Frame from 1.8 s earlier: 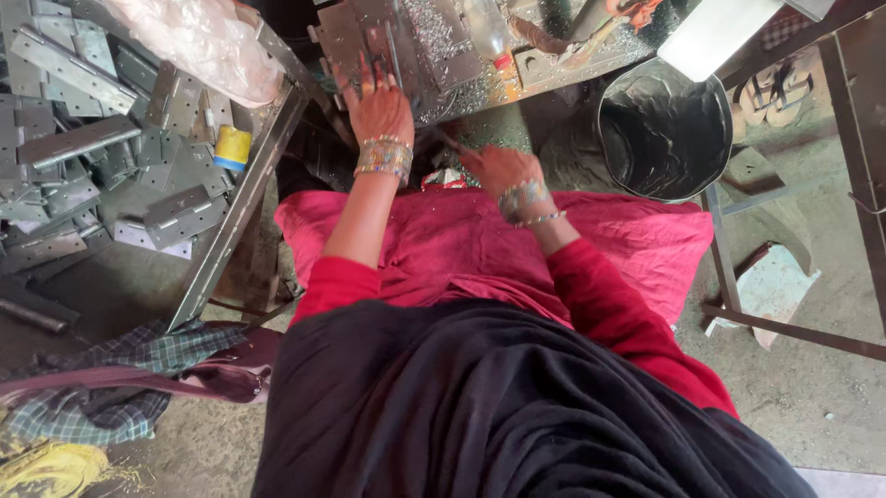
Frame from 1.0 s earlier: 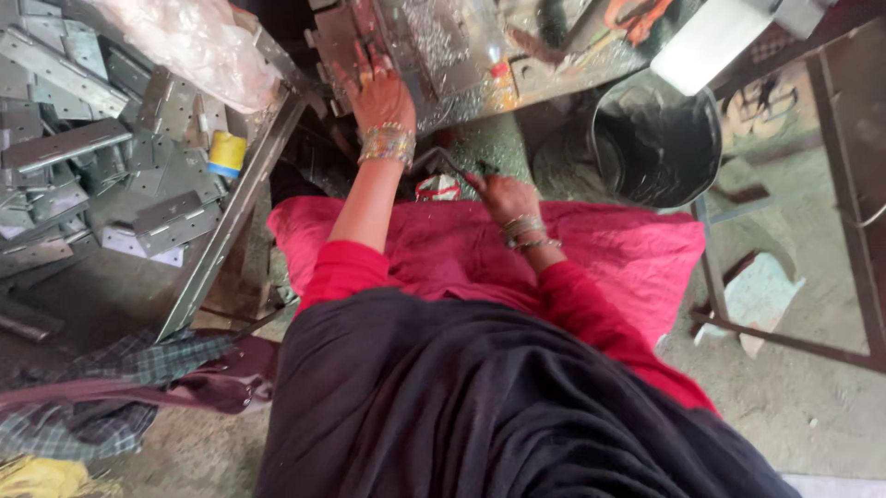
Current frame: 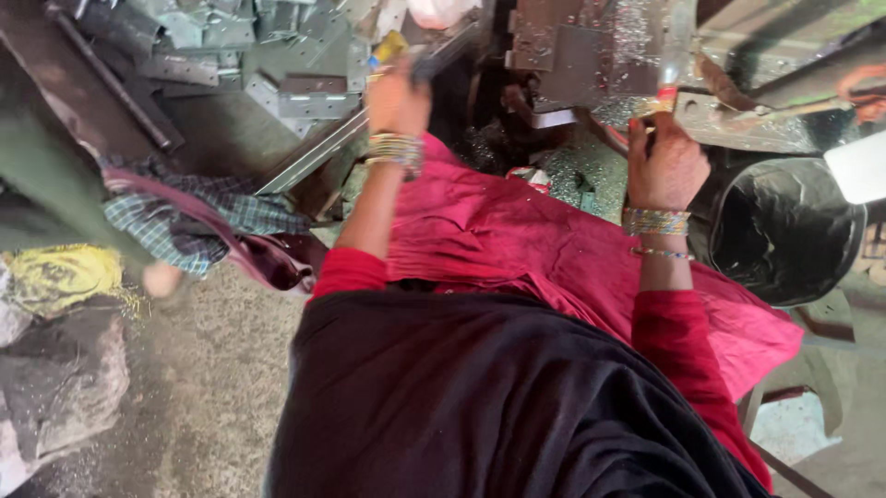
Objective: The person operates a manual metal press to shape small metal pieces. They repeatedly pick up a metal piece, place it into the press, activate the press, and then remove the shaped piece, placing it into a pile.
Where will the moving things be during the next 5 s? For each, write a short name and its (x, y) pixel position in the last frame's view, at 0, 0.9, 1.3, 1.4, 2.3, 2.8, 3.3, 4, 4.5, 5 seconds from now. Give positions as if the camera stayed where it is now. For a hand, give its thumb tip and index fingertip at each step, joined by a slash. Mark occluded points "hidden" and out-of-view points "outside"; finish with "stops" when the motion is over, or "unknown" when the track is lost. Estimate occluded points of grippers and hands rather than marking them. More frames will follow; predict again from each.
bent metal press lever: (592, 123) (588, 117) (604, 119) (604, 118) (605, 130) (590, 159) (584, 161) (609, 113) stops
steel hinge: (317, 97) (301, 126) (282, 114) (279, 110) (587, 49) (581, 41) (572, 23) (590, 33) (590, 30) (592, 13)
left hand: (421, 81)/(413, 56) (288, 145)/(274, 119) (281, 149)/(256, 128) (278, 141)/(256, 124) (576, 92)/(574, 76) (560, 90)/(560, 69) (570, 65)/(563, 44) (568, 90)/(567, 59) (569, 89)/(567, 56) (573, 62)/(570, 37)
right hand: (637, 126)/(654, 132) (632, 123)/(646, 131) (633, 123)/(649, 128) (635, 124)/(651, 130) (616, 142)/(640, 148) (600, 182)/(608, 208) (601, 181)/(613, 196) (628, 114)/(644, 126) (627, 117)/(648, 128) (624, 120)/(646, 132)

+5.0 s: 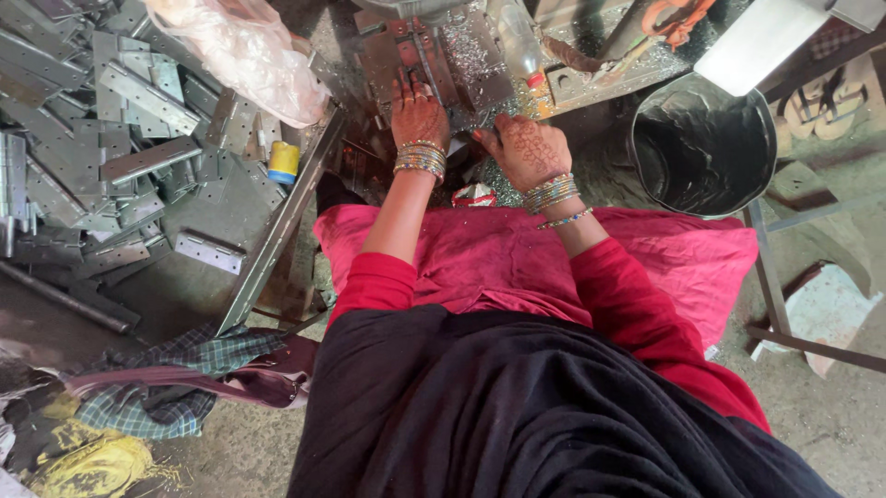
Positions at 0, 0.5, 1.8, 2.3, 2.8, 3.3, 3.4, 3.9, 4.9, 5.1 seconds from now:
bent metal press lever: (467, 137) (473, 154) (471, 151) (479, 168) (484, 159) (476, 153) (481, 149) (470, 164) (474, 160) (475, 157)
steel hinge: (418, 62) (414, 56) (396, 40) (399, 47) (419, 80) (408, 96) (428, 108) (408, 80) (404, 71) (413, 71)
left hand: (432, 101)/(421, 83) (426, 93)/(418, 70) (416, 60)/(407, 37) (419, 69)/(405, 46) (434, 130)/(438, 111) (441, 133)/(429, 113) (445, 142)/(428, 115) (430, 111)/(414, 85) (426, 100)/(415, 88) (427, 110)/(420, 106)
right hand: (476, 134)/(504, 134) (490, 168)/(518, 171) (492, 159)/(517, 179) (507, 176)/(527, 183) (492, 108)/(504, 114) (491, 111)/(510, 123) (492, 111)/(511, 125) (490, 176)/(509, 183) (487, 169)/(512, 179) (486, 164)/(513, 188)

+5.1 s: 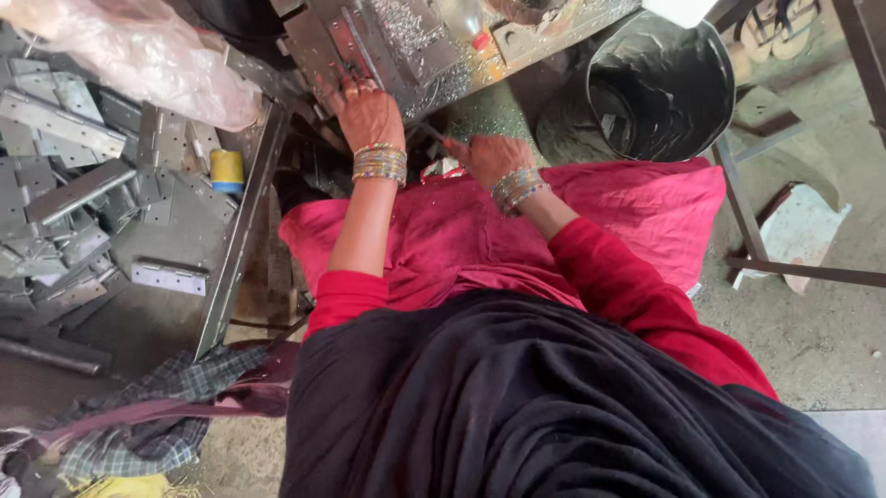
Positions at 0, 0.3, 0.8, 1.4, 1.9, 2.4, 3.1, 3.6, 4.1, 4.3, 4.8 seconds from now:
bent metal press lever: (433, 133) (429, 146) (453, 153) (420, 120) (419, 124) (438, 142) (442, 148) (470, 154) (438, 134) stops
black bucket: (659, 89) (659, 89) (659, 89) (659, 89) (659, 89) (659, 89) (659, 89) (659, 89) (655, 124) (639, 136) (631, 123)
steel hinge: (354, 50) (341, 55) (349, 59) (370, 70) (360, 60) (358, 57) (329, 33) (344, 107) (297, 311) (308, 294) (318, 289)
left hand: (376, 90)/(369, 87) (372, 100)/(365, 105) (373, 94)/(356, 72) (380, 119)/(372, 103) (387, 98)/(375, 100) (382, 91)/(370, 87) (352, 54)/(335, 16) (354, 122)/(337, 93) (308, 299)/(298, 289) (316, 296)/(305, 286) (327, 291)/(317, 278)
right hand: (446, 139)/(478, 160) (444, 152)/(472, 168) (450, 157)/(478, 176) (422, 121)/(454, 125) (429, 128)/(460, 131) (456, 152)/(484, 170) (461, 160)/(489, 178) (510, 141)/(511, 143) (560, 147)/(575, 137) (558, 163)/(554, 168) (561, 166)/(561, 170)

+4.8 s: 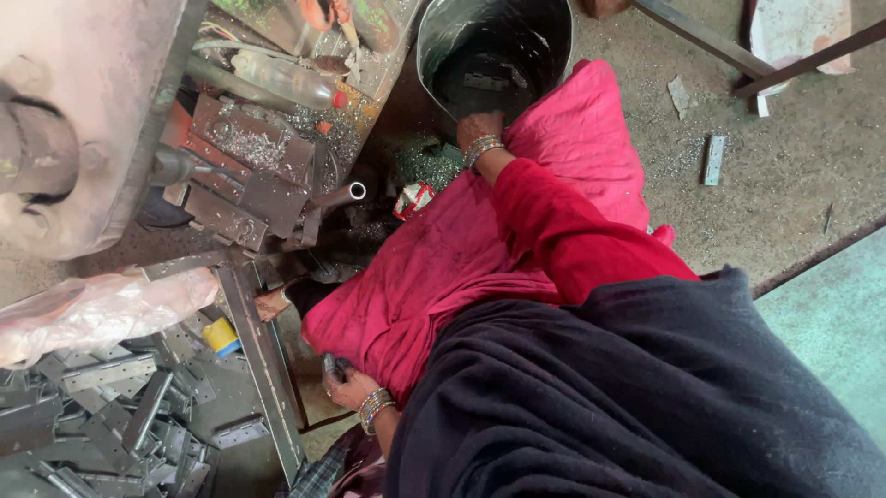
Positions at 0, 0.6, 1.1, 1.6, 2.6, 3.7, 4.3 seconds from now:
bent metal press lever: (324, 201) (324, 201) (324, 201) (312, 215) (306, 204) (347, 198) (350, 196)
black bucket: (494, 53) (478, 40) (479, 50) stops
steel hinge: (335, 368) (333, 366) (326, 361) (237, 371) hidden hidden hidden
steel hinge: hidden hidden hidden hidden (213, 403) (246, 191) (246, 199)
left hand: (342, 365)/(328, 360) (337, 362)/(324, 356) (338, 355)/(320, 350) (270, 367)/(235, 371) (221, 415)/(190, 435) (283, 206)/(261, 193) (292, 208)/(270, 203)
right hand: (465, 129)/(470, 130) (457, 119)/(461, 112) (388, 101)/(386, 80) (331, 191)/(324, 183) (317, 187)/(327, 175) (367, 208)/(386, 188) (368, 212)/(392, 192)

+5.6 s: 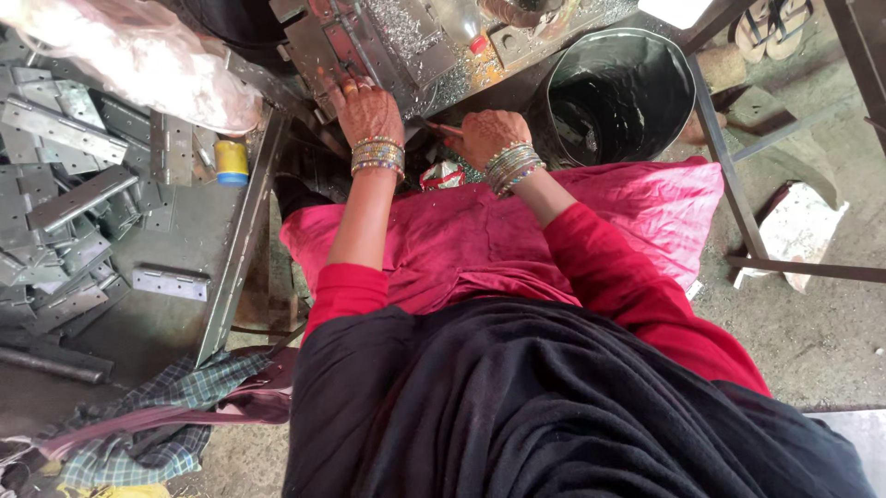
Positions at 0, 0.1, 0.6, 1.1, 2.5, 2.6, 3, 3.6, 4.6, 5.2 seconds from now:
bent metal press lever: (432, 127) (429, 127) (436, 137) (434, 139) (440, 106) (439, 110) (435, 123) (445, 135) (441, 135) (435, 147)
steel hinge: (347, 53) (345, 53) (345, 45) (337, 36) (404, 60) (404, 72) (368, 74) (367, 64) (354, 61) (358, 69)
left hand: (379, 95)/(365, 87) (379, 94)/(365, 89) (373, 85)/(362, 73) (357, 65)/(346, 41) (409, 72)/(402, 49) (404, 97)/(398, 69) (393, 110)/(376, 85) (384, 113)/(371, 87) (381, 100)/(367, 82) (377, 104)/(367, 89)
right hand: (444, 147)/(473, 142) (444, 147)/(473, 143) (451, 158)/(463, 151) (457, 164)/(481, 161) (445, 96)/(461, 90) (446, 100)/(462, 96) (444, 109)/(463, 106) (460, 147)/(488, 160) (453, 154)/(485, 169) (453, 153)/(483, 172)

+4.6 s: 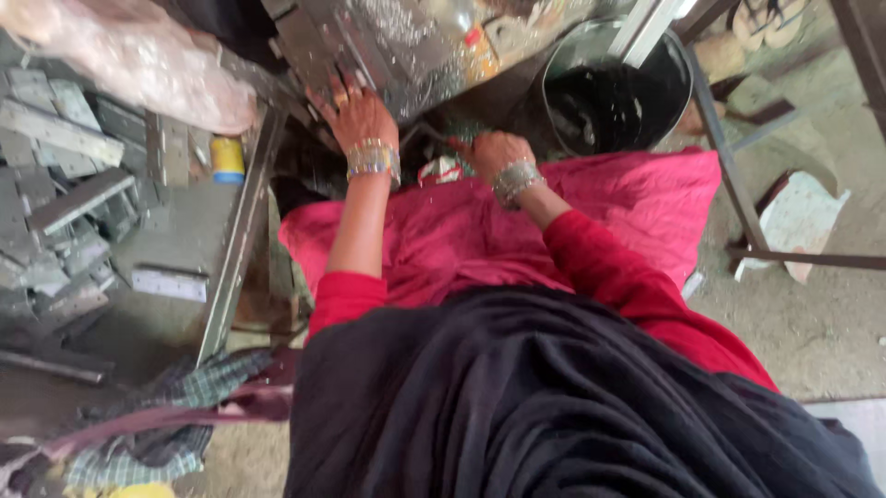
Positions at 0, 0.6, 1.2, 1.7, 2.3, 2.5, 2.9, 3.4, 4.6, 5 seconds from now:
bent metal press lever: (436, 134) (430, 147) (428, 152) (422, 143) (429, 131) (411, 128) (401, 137) (403, 137) (437, 134) (439, 146)
steel hinge: (349, 62) (352, 71) (332, 59) (328, 47) (322, 46) (296, 132) (139, 183) hidden hidden hidden
steel hinge: (168, 151) (168, 151) (168, 151) (168, 151) (168, 151) (168, 151) (168, 151) (168, 198) (365, 78) (363, 83)
left hand: (376, 101)/(362, 83) (372, 105)/(362, 90) (350, 84)/(342, 64) (344, 69)/(336, 47) (356, 89)/(349, 48) (334, 154)/(315, 120) (187, 177)/(140, 166) (187, 223)/(164, 221) (396, 119)/(379, 93) (391, 118)/(375, 101)
right hand: (449, 154)/(480, 168) (449, 152)/(478, 171) (447, 161)/(480, 179) (444, 154)/(476, 174) (454, 148)/(480, 150) (437, 124)/(463, 120) (435, 117)/(458, 122) (432, 118)/(458, 123) (458, 162)/(482, 153) (456, 167)/(481, 166)

